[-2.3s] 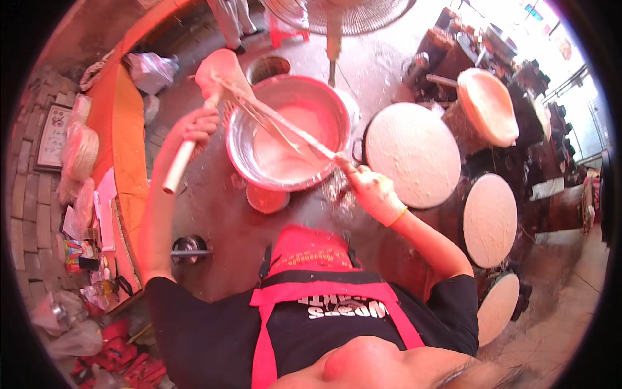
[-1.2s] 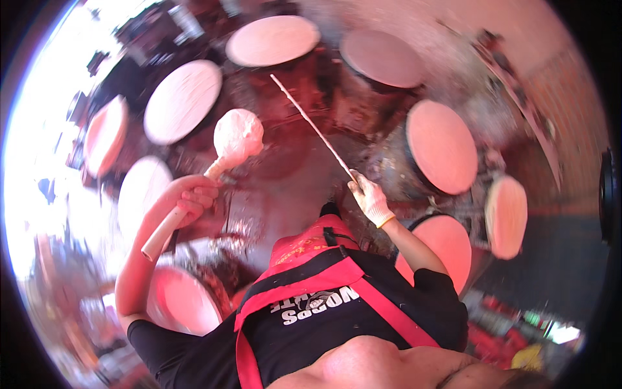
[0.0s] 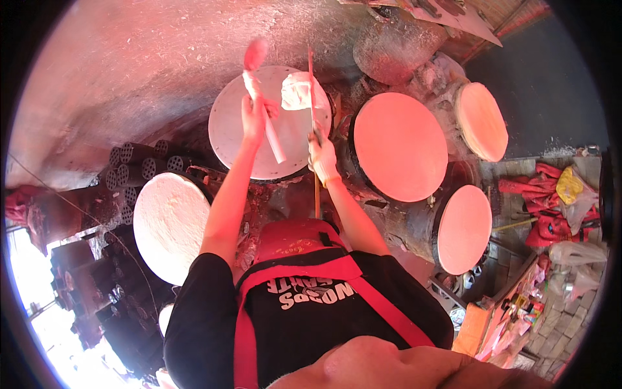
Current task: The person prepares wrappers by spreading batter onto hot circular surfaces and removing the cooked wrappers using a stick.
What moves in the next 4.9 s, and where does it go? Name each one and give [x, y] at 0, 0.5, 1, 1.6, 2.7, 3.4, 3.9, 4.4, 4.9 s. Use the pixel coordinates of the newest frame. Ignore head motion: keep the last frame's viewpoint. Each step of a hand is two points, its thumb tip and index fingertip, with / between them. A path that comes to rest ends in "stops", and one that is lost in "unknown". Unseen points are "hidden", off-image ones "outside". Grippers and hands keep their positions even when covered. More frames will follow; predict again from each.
long-handled ladle: [260, 102] [213, 175] [202, 202] [220, 227] [253, 266] [226, 249] [219, 305] [226, 292] [252, 270]
long flat wooden stick: [314, 126] [290, 133] [291, 138] [289, 128] [286, 110] [314, 170] [220, 157] [282, 171] [297, 172]
left hand: [263, 93]/[264, 97] [230, 183]/[228, 193] [220, 210]/[223, 209] [238, 227]/[239, 224] [273, 261]/[267, 254] [241, 253]/[242, 247] [234, 309]/[236, 305] [244, 299]/[244, 290] [268, 275]/[267, 265]
right hand: [314, 138]/[317, 125] [287, 142]/[290, 131] [291, 149]/[292, 138] [302, 138]/[296, 134] [315, 111]/[303, 109] [360, 193]/[351, 183] [219, 165]/[221, 156] [277, 177]/[280, 165] [299, 183]/[295, 179]

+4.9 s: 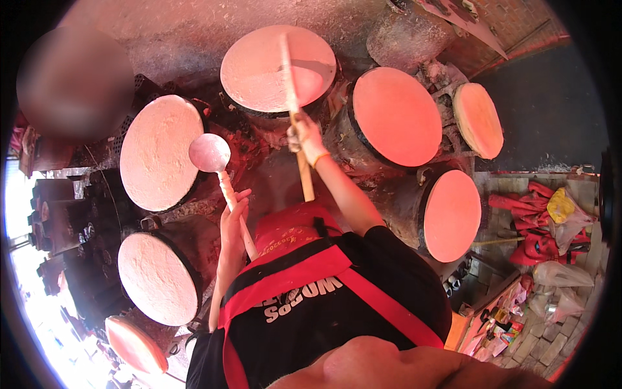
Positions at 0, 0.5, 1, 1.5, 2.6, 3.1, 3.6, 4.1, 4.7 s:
long-handled ladle: [228, 192] [258, 176] [256, 159] [260, 146] [233, 170] [333, 220] [418, 228] [433, 219] [426, 147]
long flat wooden stick: [294, 112] [325, 89] [311, 110] [318, 96] [324, 134] [442, 168] [485, 182] [543, 187] [457, 121]
thin round wrapper: [452, 215] [452, 215] [452, 215] [452, 215] [452, 215] [452, 215] [435, 208] [497, 190] [483, 120]
left hand: [244, 200]/[245, 191] [274, 182]/[274, 178] [265, 164]/[266, 163] [266, 147]/[268, 148] [239, 173]/[237, 174] [327, 220]/[335, 221] [416, 229]/[420, 230] [435, 220]/[433, 222] [429, 153]/[425, 154]
right hand: [295, 122]/[292, 119] [322, 94]/[318, 91] [312, 109]/[309, 101] [324, 110]/[321, 102] [316, 159]/[320, 147] [434, 200]/[431, 198] [480, 206]/[478, 207] [537, 188]/[539, 187] [474, 140]/[474, 135]

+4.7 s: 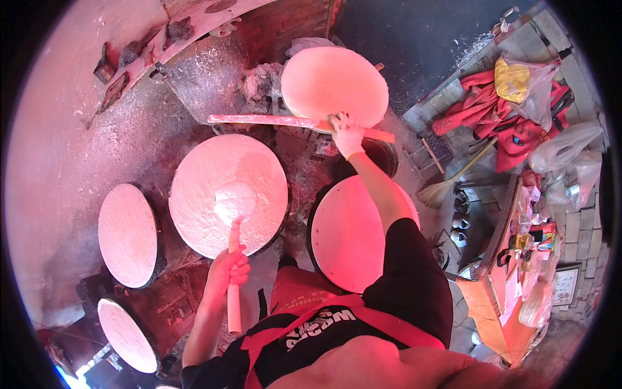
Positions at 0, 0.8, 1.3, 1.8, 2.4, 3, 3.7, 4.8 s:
long-handled ladle: [234, 243] [375, 271] [388, 231] [336, 299] [304, 338] [310, 336] [330, 354] [270, 356]
long flat wooden stick: [301, 124] [428, 247] [409, 260] [392, 264] [388, 261] [392, 247] [381, 250] [353, 285]
left hand: [238, 250]/[242, 247] [385, 265]/[382, 256] [397, 227]/[387, 227] [338, 301]/[343, 290] [305, 338]/[316, 342] [304, 338]/[317, 330] [326, 356]/[333, 349] [264, 357]/[278, 356]
right hand: [337, 124]/[334, 117] [441, 281]/[441, 264] [403, 282]/[408, 268] [390, 270]/[393, 259] [388, 267]/[388, 255] [396, 257]/[391, 248] [409, 254]/[399, 248] [345, 301]/[343, 292]

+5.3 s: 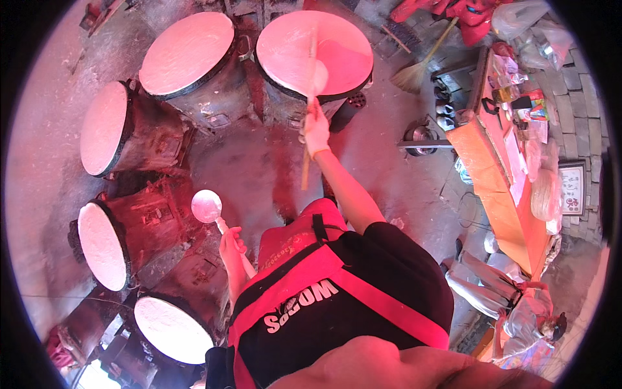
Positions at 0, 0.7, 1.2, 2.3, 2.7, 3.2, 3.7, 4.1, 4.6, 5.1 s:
long-handled ladle: [224, 230] [272, 186] [310, 160] [299, 139] [297, 141] [286, 109] [305, 88] [276, 136] [237, 240] [186, 313]
long flat wooden stick: [310, 102] [338, 98] [354, 101] [339, 87] [337, 91] [354, 109] [361, 89] [357, 93] [216, 129] [112, 278]
left hand: [229, 230]/[238, 228] [264, 186]/[284, 188] [307, 160]/[315, 161] [306, 146]/[304, 149] [305, 149]/[303, 152] [295, 110]/[293, 116] [313, 79]/[312, 84] [285, 133]/[288, 134] [240, 234]/[241, 237] [187, 311]/[185, 306]
right hand: [311, 107]/[313, 99] [341, 107]/[334, 101] [372, 110]/[361, 104] [340, 101]/[341, 90] [346, 107]/[347, 97] [365, 129]/[363, 117] [365, 98]/[359, 101] [362, 110]/[359, 98] [268, 151]/[260, 137] [116, 247]/[117, 241]

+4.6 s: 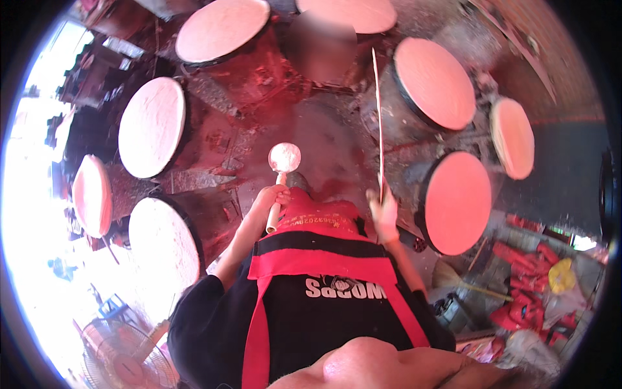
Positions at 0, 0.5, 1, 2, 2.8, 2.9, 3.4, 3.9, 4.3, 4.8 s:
long-handled ladle: [280, 183] [184, 145] [161, 151] [195, 276] [231, 317] [236, 320] [263, 325] [233, 315] [234, 310] [225, 346]
long flat wooden stick: [380, 136] [192, 45] outside [50, 93] [114, 239] [124, 266] [187, 316] [205, 295] [216, 294] [218, 314]
thin round wrapper: [223, 28] [223, 28] [234, 36] [79, 118] [90, 196] stops
left hand: [286, 185]/[284, 187] [187, 147]/[191, 143] [161, 156]/[165, 146] [197, 276]/[194, 269] [234, 319]/[227, 311] [237, 323]/[233, 316] [260, 323]/[259, 322] [232, 315]/[236, 315] [235, 309]/[236, 311] [222, 343]/[223, 343]
right hand: [372, 192]/[381, 181] [228, 44]/[234, 43] outside [44, 134]/[44, 133] [110, 209]/[104, 213] [123, 232]/[123, 230] [179, 312]/[184, 310] [199, 288]/[199, 282] [214, 290]/[213, 287] [219, 295]/[210, 305]

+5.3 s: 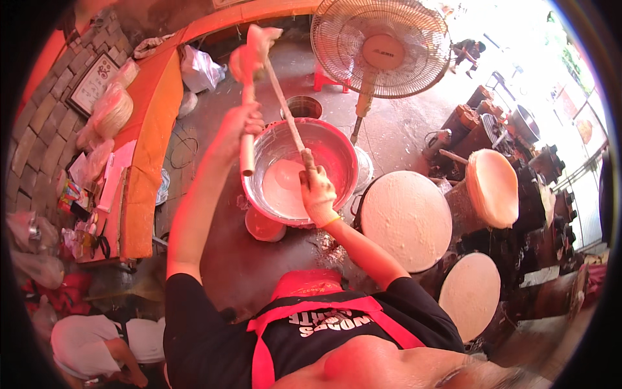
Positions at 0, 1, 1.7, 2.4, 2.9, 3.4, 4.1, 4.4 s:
long-handled ladle: [248, 100] [422, 359] outside [461, 382] [436, 356] [429, 353] [414, 368] [408, 368]
long flat wooden stick: [291, 122] outside outside outside outside outside outside outside
left hand: [261, 103]/[261, 104] [420, 362]/[418, 362] outside [451, 388]/[449, 385] [424, 365]/[422, 363] [419, 364]/[418, 362] [406, 380]/[406, 375] [399, 381]/[399, 375]
right hand: [311, 180]/[314, 153] outside outside outside outside outside outside outside

